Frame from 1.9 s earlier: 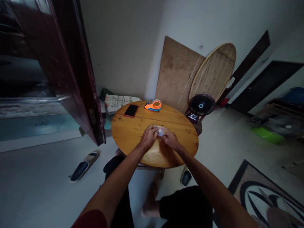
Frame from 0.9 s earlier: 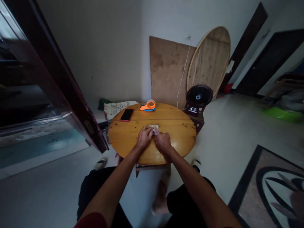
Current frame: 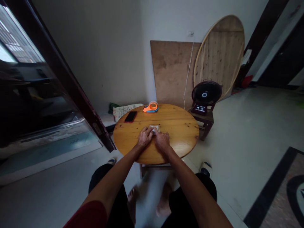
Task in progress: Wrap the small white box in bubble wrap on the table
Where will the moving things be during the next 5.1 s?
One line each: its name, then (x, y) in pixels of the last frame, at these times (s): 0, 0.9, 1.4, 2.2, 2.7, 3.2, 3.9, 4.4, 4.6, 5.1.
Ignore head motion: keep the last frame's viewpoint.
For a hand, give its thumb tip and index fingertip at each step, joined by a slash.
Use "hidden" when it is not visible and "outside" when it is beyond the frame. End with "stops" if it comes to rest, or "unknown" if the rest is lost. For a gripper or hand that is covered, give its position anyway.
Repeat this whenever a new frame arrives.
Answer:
left hand: (151, 132)/(153, 128) (151, 133)/(154, 129) (151, 134)/(154, 129) (151, 134)/(155, 128) (152, 135)/(155, 128) (151, 134)/(154, 129) (150, 133)/(151, 128) (153, 127)/(149, 119) stops
right hand: (158, 137)/(156, 127) (158, 137)/(155, 127) (158, 137)/(156, 127) (158, 136)/(156, 127) (157, 135)/(157, 126) (158, 136)/(157, 126) (160, 133)/(159, 128) (157, 123)/(156, 120) (156, 122)/(155, 122) (155, 123)/(155, 124)

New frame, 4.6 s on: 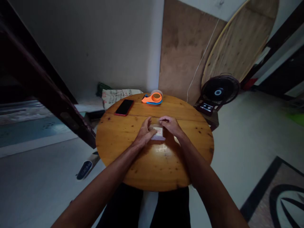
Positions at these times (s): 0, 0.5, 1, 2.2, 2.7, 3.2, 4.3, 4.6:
left hand: (156, 131)/(152, 118) (157, 131)/(153, 119) (159, 131)/(159, 125) (156, 131)/(159, 127) (157, 130)/(158, 127) (156, 130)/(158, 125) (157, 129)/(154, 120) (154, 127)/(153, 120)
right hand: (160, 122)/(159, 121) (160, 124)/(159, 125) (159, 127)/(157, 126) (161, 131)/(157, 132) (163, 125)/(161, 127) (159, 129)/(157, 122) stops

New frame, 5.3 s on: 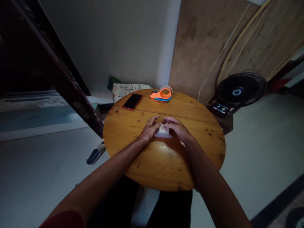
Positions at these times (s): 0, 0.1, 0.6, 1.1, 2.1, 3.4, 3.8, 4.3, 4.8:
left hand: (161, 123)/(159, 116) (162, 124)/(160, 117) (156, 120)/(156, 115) (135, 110)/(142, 113) (139, 109)/(145, 113) (142, 110)/(147, 113) (143, 111)/(148, 114) (152, 114)/(153, 115) (163, 124)/(162, 121)
right hand: (166, 125)/(163, 120) (165, 126)/(163, 120) (169, 121)/(166, 119) (178, 116)/(178, 116) (165, 125)/(165, 126) (166, 122)/(165, 120) (168, 120)/(167, 120) (171, 118)/(167, 115) (175, 115)/(171, 111)

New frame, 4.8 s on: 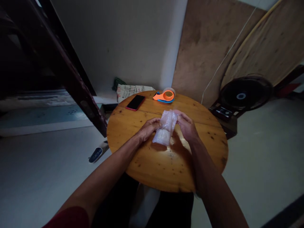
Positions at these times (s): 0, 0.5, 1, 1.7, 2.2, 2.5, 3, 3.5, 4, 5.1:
small white box: (163, 136) (163, 136) (163, 136) (163, 136) (163, 136) (163, 136) (165, 129) (184, 125) (196, 122) (196, 122)
bubble wrap sheet: (165, 129) (164, 127) (164, 125) (165, 122) (166, 124) (164, 126) (166, 130) (161, 128) (157, 129) (165, 130)
left hand: (165, 125)/(164, 122) (164, 124)/(162, 123) (154, 116)/(153, 115) (149, 116)/(148, 118) (157, 120)/(158, 117) (150, 112)/(154, 114) (157, 125)/(158, 120) (164, 141)/(166, 127) (163, 146)/(167, 130) (168, 150)/(168, 129)
right hand: (177, 117)/(174, 112) (167, 125)/(169, 127) (177, 118)/(176, 120) (181, 125)/(179, 124) (174, 120)/(173, 115) (172, 131)/(168, 137) (167, 134)/(165, 122) unknown

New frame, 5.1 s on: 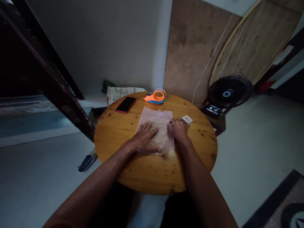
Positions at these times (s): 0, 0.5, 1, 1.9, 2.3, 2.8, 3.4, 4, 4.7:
small white box: (187, 121) (187, 121) (187, 121) (185, 120) (159, 119) (158, 125) (156, 129) stops
left hand: (160, 151)/(159, 130) (160, 150)/(158, 131) (161, 144)/(159, 126) stops
right hand: (170, 124)/(171, 124) (170, 123)/(172, 124) (170, 123)/(172, 125) (184, 123)/(188, 118) (159, 124)/(161, 112) (159, 129)/(158, 121) (158, 135)/(156, 127) (158, 136)/(155, 128) (165, 128)/(161, 120)

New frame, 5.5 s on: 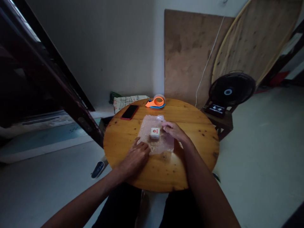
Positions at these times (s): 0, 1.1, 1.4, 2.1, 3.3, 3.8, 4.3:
bubble wrap sheet: (156, 135) (156, 129) (156, 129) (156, 129) (152, 128) (155, 127) (157, 125)
left hand: (147, 153)/(147, 156) (154, 129)/(150, 130) (154, 128)/(150, 130) (154, 128)/(150, 130) (145, 133)/(139, 128) (153, 129)/(149, 130) (155, 132)/(156, 133)
right hand: (164, 128)/(161, 128) (160, 128)/(161, 129) (159, 127)/(161, 129) (161, 127)/(162, 128) (155, 134)/(155, 132) (155, 134)/(155, 133) (157, 134)/(157, 131)

